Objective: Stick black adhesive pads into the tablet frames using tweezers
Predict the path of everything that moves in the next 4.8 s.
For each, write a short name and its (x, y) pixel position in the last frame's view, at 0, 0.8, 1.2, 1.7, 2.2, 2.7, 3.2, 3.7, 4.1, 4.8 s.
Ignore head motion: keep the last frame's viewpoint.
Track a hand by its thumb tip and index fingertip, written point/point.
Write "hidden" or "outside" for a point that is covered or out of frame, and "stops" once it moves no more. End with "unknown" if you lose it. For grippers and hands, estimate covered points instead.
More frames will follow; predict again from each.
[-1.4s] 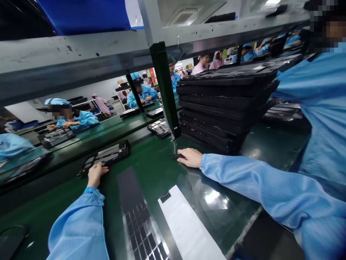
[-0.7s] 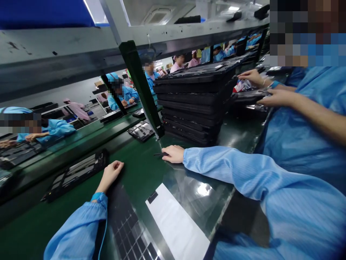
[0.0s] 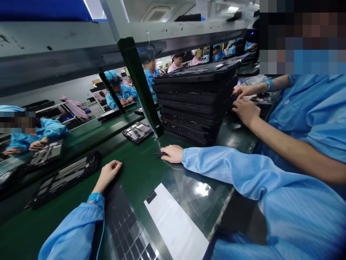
black tablet frame: (137, 131) (129, 136) (126, 140) (158, 167) (171, 177) stops
black tweezers: (161, 154) hidden hidden (187, 148) (171, 163) (155, 179) (164, 159) (173, 162) (173, 170) (173, 159)
small black adhesive pad: hidden hidden hidden hidden hidden (146, 198) (159, 182) (163, 180) stops
left hand: (123, 163)/(121, 167) (131, 146)/(129, 146) (122, 148)/(121, 152) (155, 210)/(155, 198) (149, 202)/(149, 196) (147, 202)/(149, 203) (149, 199)/(150, 200) (158, 191)/(157, 186) (158, 192)/(157, 189) (162, 197)/(167, 194)
right hand: (162, 157)/(163, 156) (136, 137)/(139, 134) (137, 133)/(140, 134) (183, 155)/(194, 157) unknown

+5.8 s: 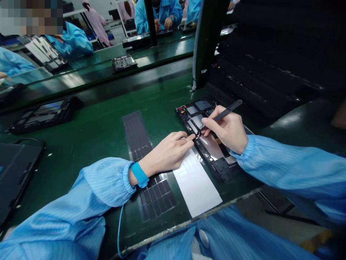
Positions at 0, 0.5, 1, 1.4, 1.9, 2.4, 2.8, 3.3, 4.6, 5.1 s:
black tweezers: (221, 116) (217, 118) (222, 116) (191, 128) (162, 151) (197, 102) (200, 114) (199, 111) (202, 108) (209, 100)
small black adhesive pad: hidden hidden hidden hidden (152, 171) (177, 146) (198, 135) stops
left hand: (185, 150)/(190, 149) (185, 150)/(192, 147) (183, 147)/(191, 145) (149, 157)/(144, 154) (155, 173)/(146, 156) (157, 159)/(144, 154) (189, 151)/(187, 148) (188, 151)/(186, 153) (192, 159)/(193, 158) (195, 161)/(192, 160)
right hand: (201, 122)/(212, 124) (197, 125)/(207, 127) (201, 122)/(211, 125) (174, 145)/(179, 142) (152, 167)/(158, 164) (174, 122)/(184, 126) (188, 117)/(196, 122) (188, 114)/(196, 119) (191, 110)/(198, 114) (202, 98)/(206, 106)

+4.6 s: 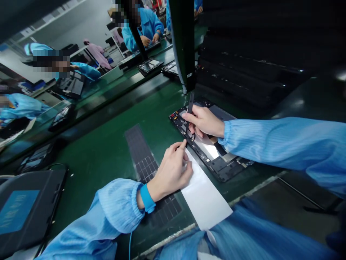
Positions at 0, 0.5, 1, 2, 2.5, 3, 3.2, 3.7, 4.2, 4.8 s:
black tablet frame: (211, 141) (211, 141) (216, 139) (113, 113) (87, 119) (87, 119) (87, 119) (87, 119) hidden hidden
black tablet frame: (172, 70) (172, 70) (172, 70) (172, 70) (160, 77) (159, 77) (153, 83) (190, 118) (200, 138) (191, 134)
black tweezers: (190, 112) (195, 104) (208, 95) (198, 114) hidden hidden hidden (236, 127) (247, 143) (172, 132)
left hand: (189, 162)/(190, 162) (191, 164)/(188, 164) (188, 124)/(181, 136) (111, 115)/(113, 116) (179, 179)/(182, 163) (178, 175)/(180, 164) (177, 174)/(179, 163) (173, 169)/(174, 161) (166, 157)/(169, 155) (165, 156)/(168, 155)
right hand: (180, 116)/(188, 118) (188, 103)/(194, 109) (205, 106)/(212, 107) (191, 118)/(195, 119) (164, 86)/(166, 90) (158, 80)/(159, 83) (148, 86)/(148, 89) (216, 128)/(219, 143) (248, 109)/(236, 149) (166, 145)/(170, 144)

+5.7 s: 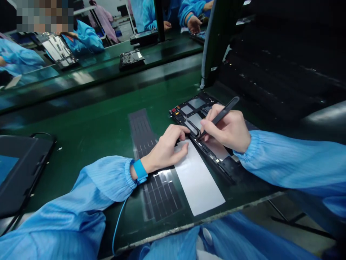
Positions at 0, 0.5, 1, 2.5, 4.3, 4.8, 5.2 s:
black tablet frame: (212, 136) (212, 136) (212, 136) (212, 136) (212, 136) (220, 139) (204, 113)
black tweezers: (220, 116) (219, 126) (212, 136) (190, 114) (194, 107) (213, 94) (224, 77)
left hand: (185, 144)/(183, 143) (186, 150)/(185, 149) (173, 146)/(176, 148) (185, 154)/(186, 147) (198, 180)/(208, 171) (195, 118)/(183, 135) (171, 85)/(155, 89)
right hand: (199, 124)/(209, 129) (196, 136)/(204, 137) (180, 162)/(182, 156) (183, 117)/(189, 121) (184, 107)/(190, 112) (210, 100)/(216, 108) (219, 78)/(218, 90)

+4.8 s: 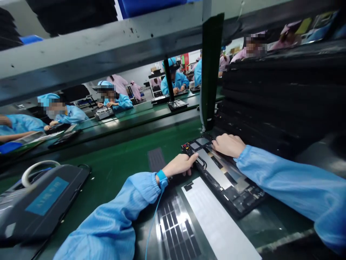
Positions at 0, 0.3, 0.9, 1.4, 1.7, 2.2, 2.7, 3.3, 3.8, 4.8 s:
black tablet frame: (223, 172) (205, 151) (137, 135) (136, 137) stops
black tweezers: (213, 137) (218, 126) (202, 148) (199, 150) (195, 153) (192, 150) (211, 176) (219, 185) (271, 207) (293, 216)
clear plastic film: hidden hidden (226, 189) (226, 189) (226, 189) (226, 189) (225, 181) (230, 180) (233, 175) (243, 191)
left hand: (200, 155)/(193, 169) (181, 133)/(171, 135) (135, 135)/(135, 135) (190, 181)/(193, 168) (200, 214)/(208, 192) (198, 207)/(206, 192) (193, 205)/(200, 196) (190, 194)/(190, 194) (189, 192)/(190, 194) (255, 239)/(270, 223)
right hand: (211, 141)/(218, 147) (214, 127)/(216, 134) (200, 149)/(203, 151) (196, 151)/(200, 153) (191, 156)/(197, 156) (191, 151)/(193, 152) (207, 177)/(196, 168) (223, 190)/(209, 175) (264, 208)/(248, 187) (271, 206)/(263, 198)

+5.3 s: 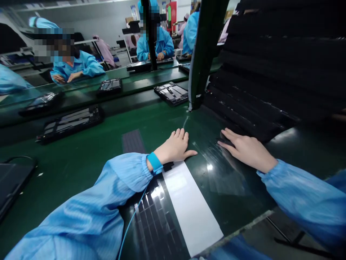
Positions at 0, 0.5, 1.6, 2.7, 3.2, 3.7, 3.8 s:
black tablet frame: (172, 92) (172, 92) (172, 92) (152, 101) (149, 100) (145, 99) (146, 101)
black tweezers: (227, 142) (229, 151) (221, 189) (170, 105) (166, 98) (163, 92) (164, 93)
left hand: (197, 154)/(187, 133) (206, 140)/(204, 127) (197, 199)/(194, 165) (174, 194)/(179, 177) (175, 192)/(179, 175) (174, 192)/(179, 176) (171, 188)/(177, 175)
right hand: (218, 143)/(220, 132) (222, 151)/(221, 138) (220, 184)/(211, 167) (172, 112)/(174, 109) (163, 110)/(169, 102) (161, 94)/(159, 97) (164, 98)/(162, 100)

